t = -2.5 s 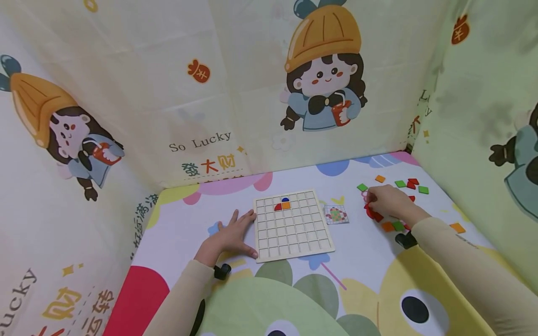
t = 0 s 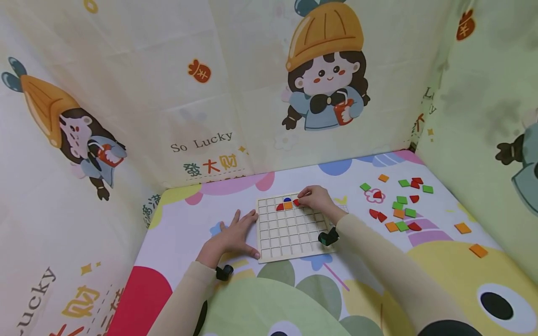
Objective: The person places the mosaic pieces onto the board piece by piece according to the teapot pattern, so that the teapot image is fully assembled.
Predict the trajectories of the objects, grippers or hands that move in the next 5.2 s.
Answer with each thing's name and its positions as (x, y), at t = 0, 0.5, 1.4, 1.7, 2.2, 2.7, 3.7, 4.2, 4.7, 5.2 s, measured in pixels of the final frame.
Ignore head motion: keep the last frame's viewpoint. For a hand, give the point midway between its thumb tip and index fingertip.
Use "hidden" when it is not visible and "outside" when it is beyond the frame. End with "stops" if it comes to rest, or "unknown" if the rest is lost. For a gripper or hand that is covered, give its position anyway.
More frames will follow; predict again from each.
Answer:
right hand: (299, 200) (297, 202) (297, 204) (302, 203) (325, 199) (345, 204) (328, 193) (353, 185) (363, 187) (363, 189)

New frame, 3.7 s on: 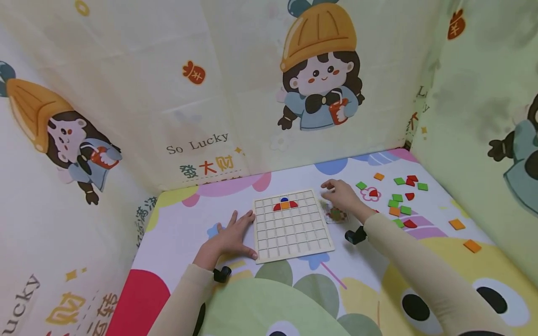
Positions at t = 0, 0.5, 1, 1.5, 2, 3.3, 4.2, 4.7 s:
green square tile: (361, 186) (361, 186) (361, 186) (357, 184) (349, 185) (316, 194) (288, 208) (282, 210)
right hand: (324, 193) (349, 184) (359, 186) (359, 188) (351, 189) (315, 194) (287, 209) (278, 213)

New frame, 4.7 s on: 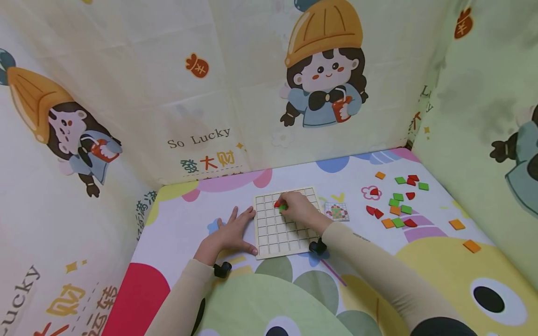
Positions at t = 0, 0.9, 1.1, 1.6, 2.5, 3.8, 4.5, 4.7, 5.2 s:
green square tile: (394, 203) (394, 203) (394, 203) (394, 203) (394, 203) hidden (382, 198) (377, 197) (368, 196)
right hand: (280, 210) (275, 212) (275, 212) (277, 213) (323, 201) (391, 205) (384, 204) (377, 202) (367, 199)

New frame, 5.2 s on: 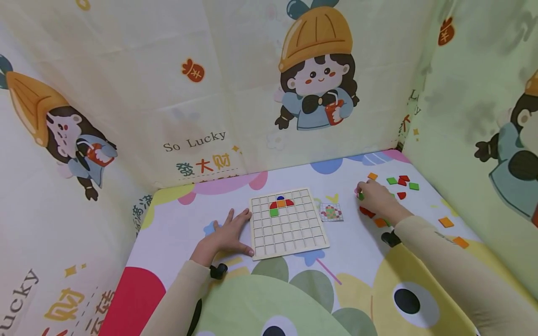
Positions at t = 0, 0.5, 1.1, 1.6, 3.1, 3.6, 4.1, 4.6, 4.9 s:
green square tile: (361, 196) (348, 196) (331, 197) (315, 198) (283, 209) stops
right hand: (360, 199) (348, 198) (330, 201) (313, 202) (283, 215) (284, 213) (285, 214) (297, 210) (305, 210)

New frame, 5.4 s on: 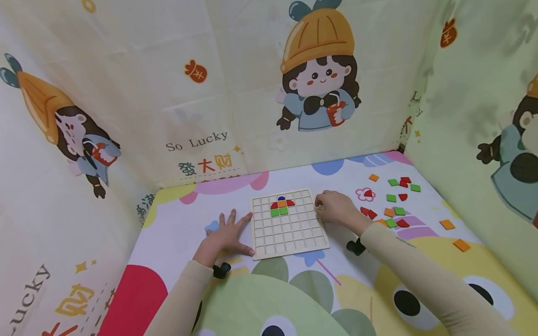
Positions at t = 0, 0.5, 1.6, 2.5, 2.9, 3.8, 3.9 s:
orange square tile: (389, 212) (389, 212) hidden (393, 211) (390, 212) (364, 211) (361, 211)
right hand: (319, 211) (337, 216) (381, 225) (393, 219) (392, 217) (366, 212) (364, 212)

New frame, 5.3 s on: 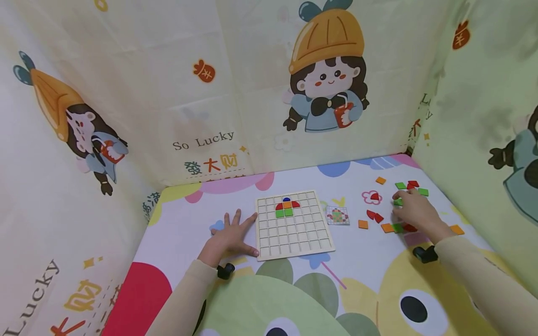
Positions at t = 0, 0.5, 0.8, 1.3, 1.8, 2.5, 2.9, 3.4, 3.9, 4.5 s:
green square tile: (398, 202) (395, 205) (391, 204) (380, 203) (362, 202) (332, 202) (318, 203) (303, 207) (296, 210) (295, 210)
right hand: (398, 208) (398, 209) (396, 209) (386, 207) (365, 206) (335, 205) (320, 206) (305, 208) (298, 211) (297, 212)

